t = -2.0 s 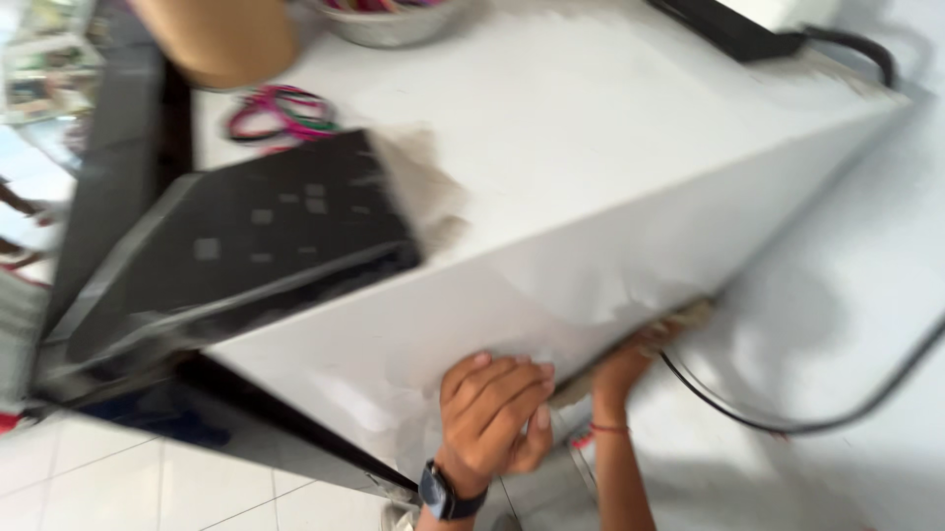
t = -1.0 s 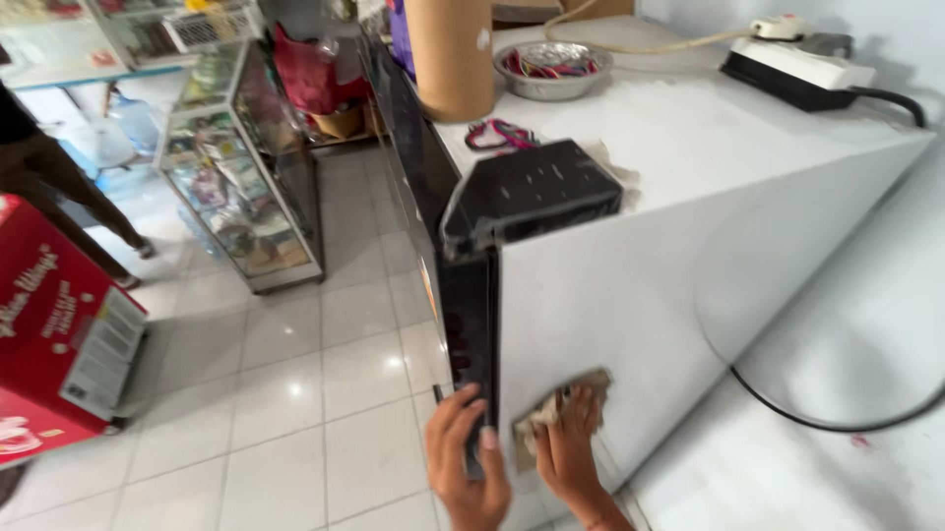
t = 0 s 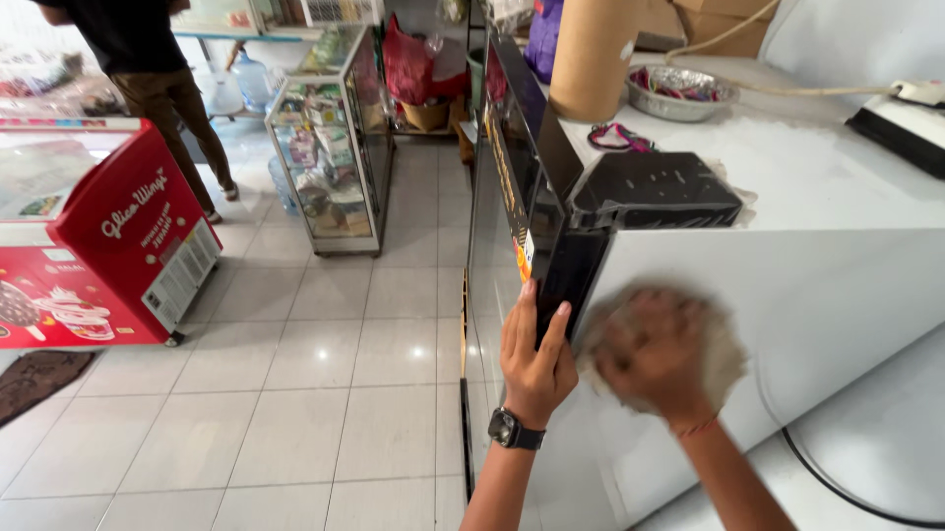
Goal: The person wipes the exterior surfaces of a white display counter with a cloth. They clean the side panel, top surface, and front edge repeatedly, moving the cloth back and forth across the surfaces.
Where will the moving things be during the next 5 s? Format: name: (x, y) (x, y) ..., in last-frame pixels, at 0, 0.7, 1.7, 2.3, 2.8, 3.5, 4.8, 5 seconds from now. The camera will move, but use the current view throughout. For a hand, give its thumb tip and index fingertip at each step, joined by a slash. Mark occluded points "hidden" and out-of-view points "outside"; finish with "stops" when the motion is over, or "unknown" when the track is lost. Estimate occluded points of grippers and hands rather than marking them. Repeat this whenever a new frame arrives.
beige cleaning cloth: (667, 347) (683, 330) (651, 347) (659, 317) (621, 375) (608, 388) (848, 332) (914, 325)
left hand: (550, 330)/(564, 302) (556, 337)/(563, 313) (553, 340)/(560, 315) (555, 338)/(561, 316) (552, 339)/(559, 313) (550, 347)/(545, 319) (776, 339)/(762, 302) (772, 337)/(759, 301)
right hand: (594, 358)/(609, 322) (616, 351)/(629, 314) (581, 366)/(636, 335) (579, 337)/(648, 303) (557, 376)/(614, 355) (550, 403)/(605, 375) (808, 331)/(877, 301) (860, 320)/(933, 291)

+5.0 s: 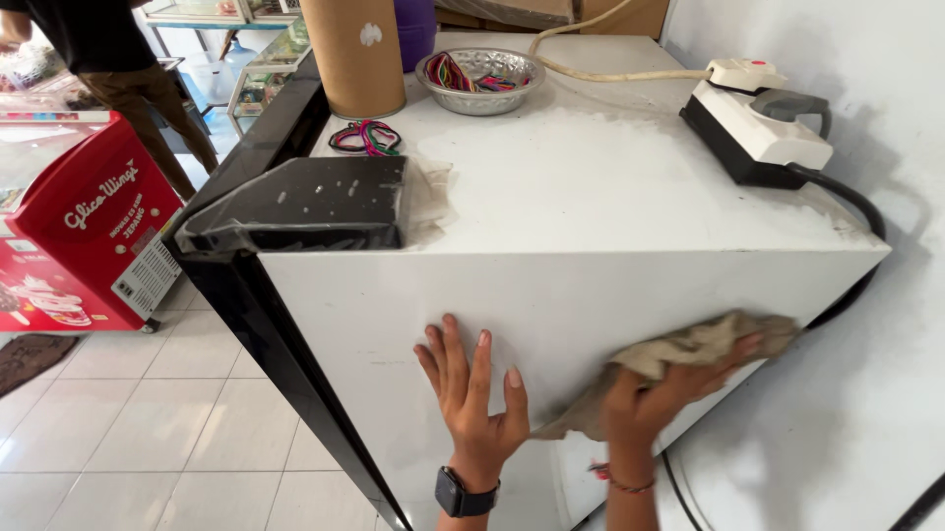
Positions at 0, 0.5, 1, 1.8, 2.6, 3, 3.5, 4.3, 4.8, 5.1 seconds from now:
beige cleaning cloth: (679, 361) (677, 379) (687, 388) (556, 395) (362, 330) (359, 378) (335, 374) (324, 321) (406, 335) (436, 341)
left hand: (509, 370)/(487, 329) (498, 371)/(478, 338) (476, 375)/(447, 345) (388, 385)/(335, 369) (234, 371)/(213, 344) (227, 359)/(233, 330) (218, 364)/(226, 339) (221, 366)/(221, 341) (240, 393)/(224, 352) (339, 391)/(330, 351)
right hand: (628, 352)/(703, 323) (634, 373)/(712, 340) (645, 377)/(740, 362) (512, 397)/(578, 354) (296, 366)/(359, 309) (300, 399)/(328, 352) (277, 384)/(325, 342) (273, 336)/(329, 272) (353, 322)/(412, 282) (405, 331)/(465, 304)

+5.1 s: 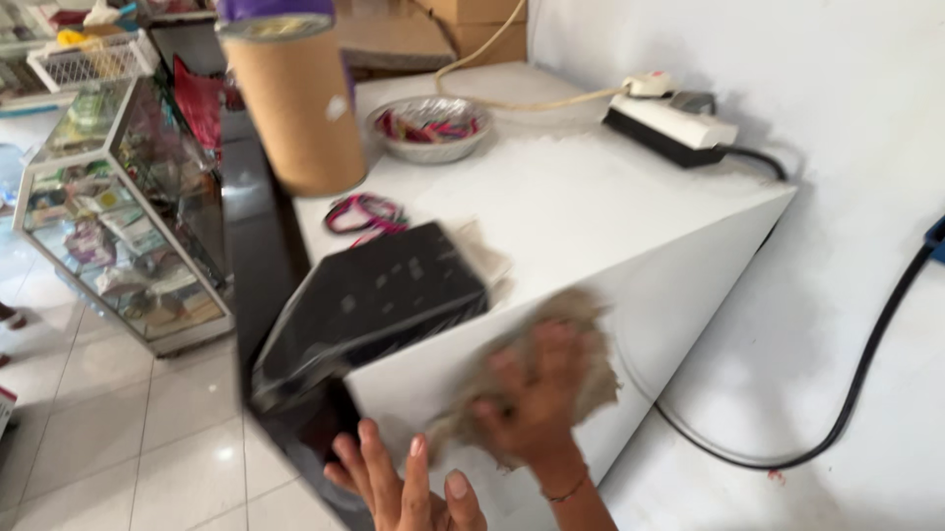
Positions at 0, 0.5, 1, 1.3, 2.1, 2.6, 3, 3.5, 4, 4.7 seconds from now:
beige cleaning cloth: (539, 372) (627, 354) (679, 341) (705, 305) (648, 346) (539, 400) (381, 464) (335, 484) (367, 472) (335, 508)
left hand: (448, 469)/(421, 431) (568, 411)/(540, 377) (617, 379)/(596, 345) (637, 370)/(625, 335) (598, 399)/(577, 360) outside/(339, 508) outside outside/(87, 518) (169, 422)/(168, 383) (236, 236)/(234, 202)
right hand: (492, 377)/(560, 325) (573, 356)/(630, 310) (633, 331)/(687, 289) (664, 318)/(728, 273) (596, 371)/(607, 318) (508, 426)/(503, 376) (349, 506)/(359, 465) (316, 500)/(322, 462) (360, 468)/(373, 440) (345, 472)/(365, 456)

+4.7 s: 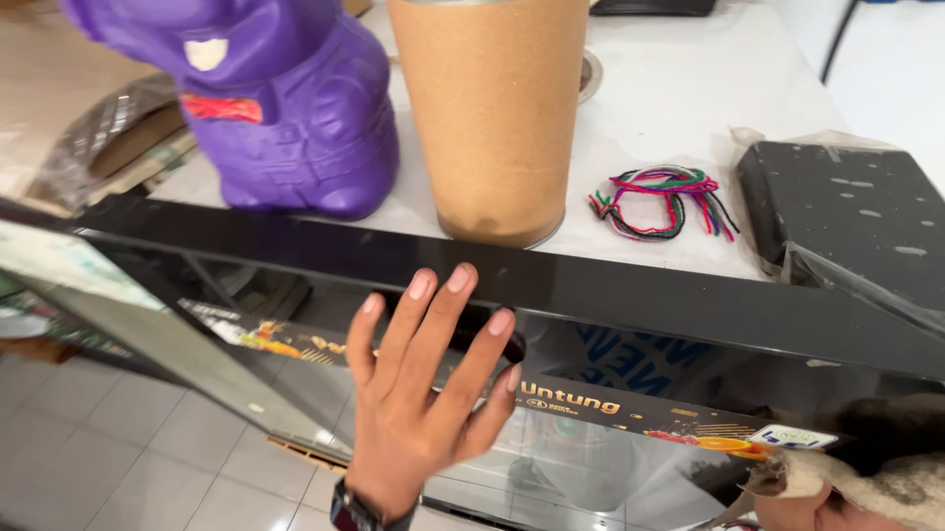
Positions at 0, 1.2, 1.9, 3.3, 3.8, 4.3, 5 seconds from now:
beige cleaning cloth: (856, 487) (464, 342) (164, 284) (700, 396) (385, 370) (83, 309) (193, 324)
left hand: (508, 370)/(501, 324) (206, 369)/(208, 333) (44, 323)/outside (419, 386)/(408, 316) (199, 347)/(179, 291) outside (58, 294)/(35, 259)
right hand: (779, 468)/(807, 429) (427, 384)/(415, 331) (108, 308)/(100, 265) (599, 384)/(640, 399) (345, 353)/(359, 331) (86, 311)/(61, 262) (154, 335)/(164, 296)

